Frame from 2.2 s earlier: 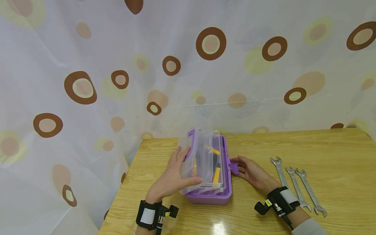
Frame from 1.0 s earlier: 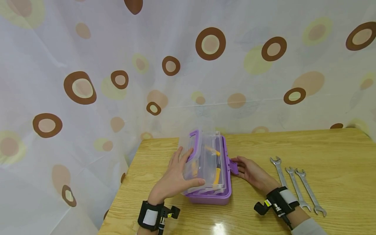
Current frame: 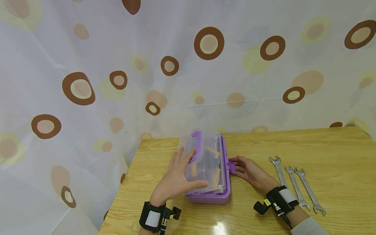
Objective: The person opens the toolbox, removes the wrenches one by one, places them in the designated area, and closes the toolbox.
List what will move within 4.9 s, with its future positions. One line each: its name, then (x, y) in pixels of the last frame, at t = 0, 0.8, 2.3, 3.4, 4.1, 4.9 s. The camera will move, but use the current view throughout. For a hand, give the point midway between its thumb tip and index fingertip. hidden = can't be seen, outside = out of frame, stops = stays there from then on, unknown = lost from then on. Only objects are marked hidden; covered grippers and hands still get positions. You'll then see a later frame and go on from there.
left hand: (205, 163) (206, 164) (216, 169) (218, 172) (219, 173) unknown

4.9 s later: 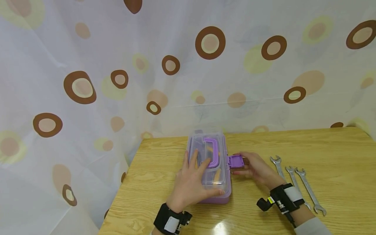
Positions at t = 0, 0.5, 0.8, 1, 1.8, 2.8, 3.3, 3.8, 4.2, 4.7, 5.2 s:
right hand: (237, 153) (237, 148) (236, 148) (234, 148) (230, 148) (230, 151) (235, 151) (234, 151) unknown

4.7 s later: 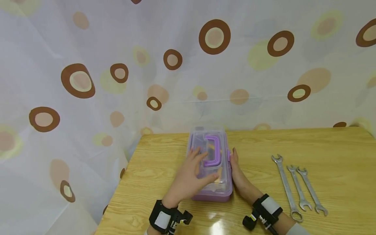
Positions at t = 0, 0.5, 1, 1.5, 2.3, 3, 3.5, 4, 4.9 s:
purple toolbox with clear lid: (209, 164) (208, 164) (209, 164) (208, 164) (202, 165) (201, 164) (200, 164) (192, 165) (183, 166)
left hand: (215, 160) (192, 146) (197, 150) (198, 151) (192, 152) (191, 152) (191, 152) (184, 153) (177, 154)
right hand: (236, 148) (231, 146) (226, 147) (226, 147) (220, 148) (219, 149) (218, 149) (211, 150) (202, 150)

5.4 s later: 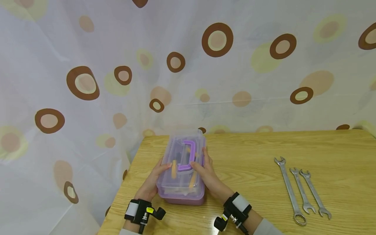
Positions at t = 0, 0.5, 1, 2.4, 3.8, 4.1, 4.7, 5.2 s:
purple toolbox with clear lid: (183, 168) (181, 168) (178, 169) (173, 168) (163, 169) (161, 168) (157, 169) (154, 168)
left hand: (176, 156) (174, 157) (172, 156) (166, 157) (157, 158) (155, 158) (152, 159) (148, 160)
right hand: (202, 152) (200, 153) (198, 153) (193, 153) (183, 154) (181, 154) (177, 154) (174, 154)

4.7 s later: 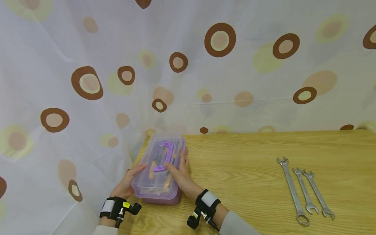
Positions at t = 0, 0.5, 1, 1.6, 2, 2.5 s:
purple toolbox with clear lid: (160, 168) (157, 167) (153, 167) (148, 167) (146, 167) (143, 167)
left hand: (154, 159) (151, 160) (147, 160) (144, 160) (141, 159) (139, 159)
right hand: (179, 153) (176, 154) (172, 154) (168, 154) (165, 154) (163, 153)

